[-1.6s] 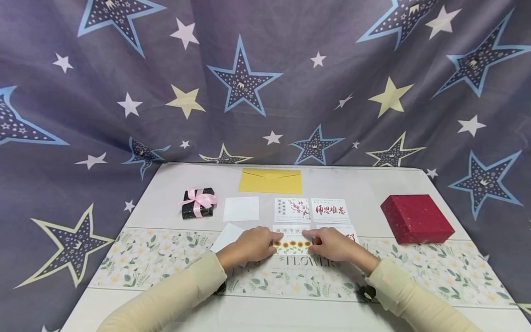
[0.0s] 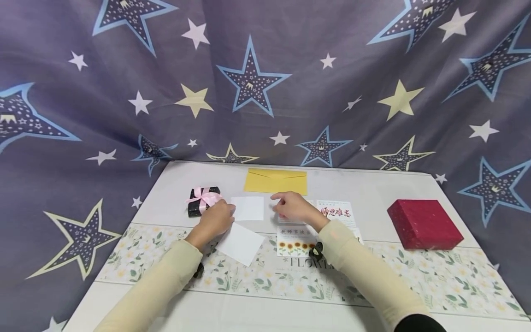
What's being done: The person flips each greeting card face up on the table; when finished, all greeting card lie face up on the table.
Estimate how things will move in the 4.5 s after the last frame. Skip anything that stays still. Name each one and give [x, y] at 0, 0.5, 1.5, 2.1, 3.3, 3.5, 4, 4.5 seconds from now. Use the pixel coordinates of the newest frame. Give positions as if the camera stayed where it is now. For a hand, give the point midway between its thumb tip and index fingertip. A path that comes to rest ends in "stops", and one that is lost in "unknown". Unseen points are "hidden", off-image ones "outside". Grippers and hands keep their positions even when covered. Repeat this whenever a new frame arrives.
left hand: [227, 217] [227, 218] [227, 217] [226, 218] [225, 213] [227, 213] [231, 203] [232, 200]
right hand: [267, 202] [258, 202] [258, 200] [258, 197] [255, 199] [259, 197] [264, 194] [264, 198]

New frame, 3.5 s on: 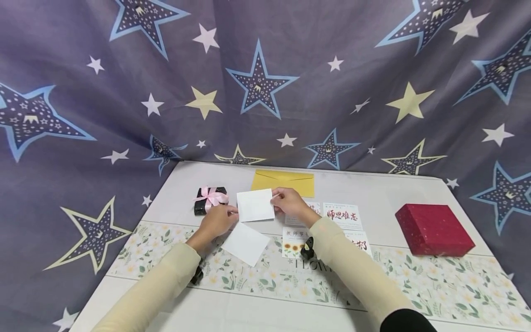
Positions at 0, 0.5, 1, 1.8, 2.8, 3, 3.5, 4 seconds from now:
pink carnation greeting card: [256, 206] [259, 201] [260, 205] [264, 210] stops
left hand: [234, 213] [237, 203] [239, 201] [247, 207] [248, 210] [248, 209] [248, 211] [244, 214]
right hand: [265, 198] [270, 195] [270, 199] [270, 207] [269, 209] [269, 209] [272, 211] [285, 221]

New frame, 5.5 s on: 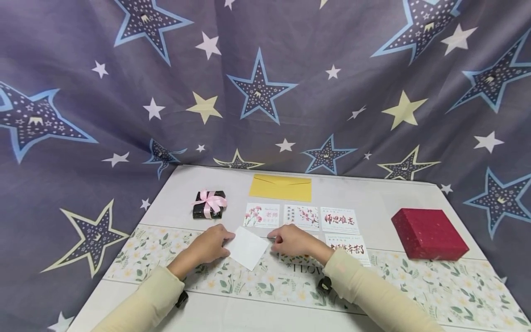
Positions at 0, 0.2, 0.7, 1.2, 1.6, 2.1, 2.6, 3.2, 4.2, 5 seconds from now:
white greeting card with red calligraphy: [247, 248] [247, 248] [247, 248] [246, 248] [246, 248] [246, 247] [246, 248] [246, 248] [245, 247] [250, 229]
left hand: [227, 244] [227, 244] [227, 244] [228, 244] [227, 244] [228, 244] [228, 244] [228, 244] [227, 242] [226, 228]
right hand: [264, 243] [267, 247] [262, 244] [258, 244] [258, 243] [258, 239] [257, 239] [258, 239] [255, 239] [263, 224]

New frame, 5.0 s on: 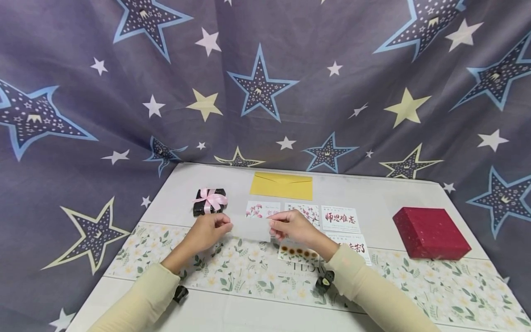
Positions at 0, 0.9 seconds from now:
right hand: [263, 222] [265, 237]

